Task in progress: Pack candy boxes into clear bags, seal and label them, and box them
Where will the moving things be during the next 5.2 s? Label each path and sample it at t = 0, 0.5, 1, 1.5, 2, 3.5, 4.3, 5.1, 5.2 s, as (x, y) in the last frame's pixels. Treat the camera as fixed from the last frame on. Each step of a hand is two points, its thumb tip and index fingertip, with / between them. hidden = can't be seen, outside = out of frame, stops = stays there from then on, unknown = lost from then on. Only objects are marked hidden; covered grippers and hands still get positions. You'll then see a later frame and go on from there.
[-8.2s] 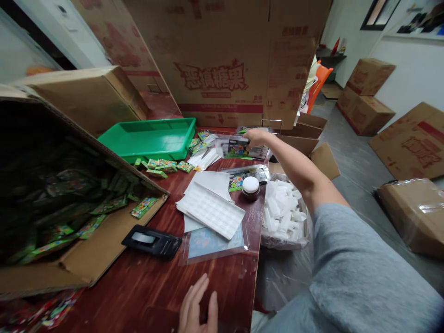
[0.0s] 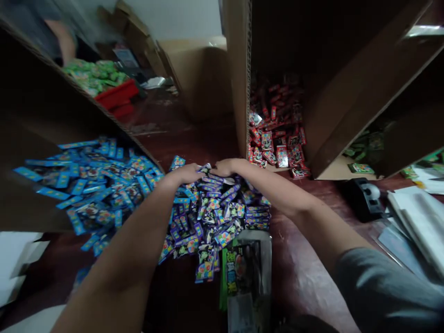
stack of clear printed bags: (246, 277) (246, 277) (246, 277) (246, 277) (256, 275) (247, 259) stops
pile of purple candy boxes: (212, 211) (220, 211) (219, 218) (220, 213) (212, 200) stops
pile of blue candy boxes: (101, 190) (101, 190) (112, 190) (105, 206) (144, 222) stops
single clear printed bag: hidden hidden hidden hidden hidden (273, 298) (289, 279) (304, 294) (304, 294)
blue candy box: hidden hidden hidden hidden hidden hidden hidden (258, 212) (310, 235)
left hand: (212, 173)/(206, 173) (26, 197)/outside (157, 188)/(123, 187) (180, 206)/(176, 195) (278, 300)/(231, 276) (284, 325)/(278, 295) (297, 291)/(291, 289) (263, 226)/(258, 206) (305, 242)/(296, 222)
right hand: (209, 175)/(217, 173) (194, 171)/(188, 163) (177, 188)/(176, 182) (199, 224)/(193, 201) (275, 279)/(272, 240) (296, 306)/(301, 287) (303, 277)/(303, 282) (326, 264)/(314, 234) (326, 252)/(311, 225)

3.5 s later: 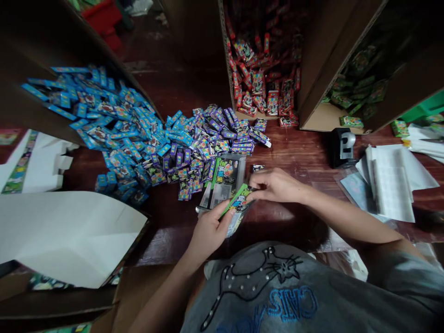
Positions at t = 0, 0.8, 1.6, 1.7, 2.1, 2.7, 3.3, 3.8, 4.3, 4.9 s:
single clear printed bag: (236, 203) (254, 199) (263, 209) (263, 209) (263, 209) (263, 209) (263, 209) (263, 209) (266, 211) (262, 226)
blue candy box: hidden hidden (231, 141) (274, 165) (295, 168) (291, 170) (292, 172) (279, 174) (268, 174) (254, 174)
blue candy box: hidden hidden hidden hidden (293, 173) (307, 177) (310, 175) (309, 175) (294, 172) (290, 171)
left hand: (237, 212)/(239, 201) (253, 199)/(252, 202) (233, 152)/(232, 137) (267, 169)/(265, 155) (269, 181)/(273, 151) (283, 181)/(297, 155) (287, 178)/(290, 165) (282, 169)/(292, 168) (264, 210)/(282, 212) (257, 234)/(262, 212)
right hand: (245, 200)/(253, 193) (261, 194)/(263, 200) (278, 182)/(279, 167) (280, 173)/(278, 160) (295, 174)/(305, 151) (301, 190)/(309, 158) (304, 187)/(308, 158) (302, 188)/(304, 158) (281, 187)/(284, 152) (286, 185)/(289, 156)

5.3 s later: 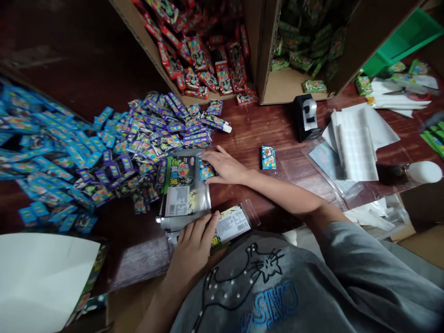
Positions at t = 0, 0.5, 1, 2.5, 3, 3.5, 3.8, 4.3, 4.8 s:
single clear printed bag: (228, 225) (230, 217) (250, 215) hidden (248, 207) stops
blue candy box: (206, 170) (254, 202) (279, 205) hidden hidden hidden hidden hidden hidden
purple candy box: (207, 175) (252, 205) (275, 209) hidden hidden hidden hidden hidden hidden
red candy box: hidden hidden hidden hidden (244, 140) (267, 161) (258, 168) (260, 170) (264, 157)
red candy box: hidden hidden hidden hidden (219, 135) (213, 156) stops
left hand: (221, 239)/(217, 213) (227, 233)/(217, 205) (246, 227)/(243, 199) (247, 85)/(240, 72) (236, 126)/(242, 123) (240, 161)/(219, 143) (261, 170)/(256, 158) (261, 174)/(252, 161) (263, 151)/(250, 145)
right hand: (206, 185)/(201, 160) (258, 214)/(243, 192) (283, 219)/(265, 200) (275, 61)/(278, 23) (270, 121)/(271, 104) (277, 152)/(274, 154) (272, 157)/(267, 159) (274, 160)/(268, 160) (280, 163)/(268, 157)

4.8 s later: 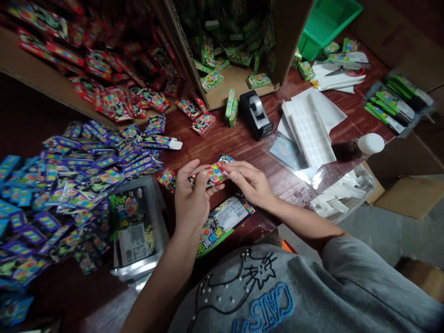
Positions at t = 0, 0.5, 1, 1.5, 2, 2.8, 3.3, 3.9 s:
single clear printed bag: (225, 220) (225, 220) (217, 230) (223, 227) (218, 226) (224, 214) (228, 216) (227, 209)
red candy box: (212, 175) (252, 192) (253, 191) (258, 187) (256, 186) (253, 191) (252, 206) (246, 199)
green candy box: (234, 110) (234, 107) (270, 178) (276, 180) (278, 181) (264, 190) (261, 202) (256, 198)
left hand: (206, 169)/(197, 163) (256, 188)/(258, 179) (259, 203)/(253, 173) (261, 196)/(257, 173) (259, 196)/(252, 169) (233, 227)/(227, 195) (234, 229)/(233, 200) (238, 220)/(232, 192)
right hand: (228, 178)/(218, 172) (222, 122)/(224, 94) (271, 192)/(269, 158) (269, 194)/(274, 161) (288, 198)/(275, 165) (257, 207)/(255, 179) (261, 222)/(247, 195) (260, 219)/(244, 184)

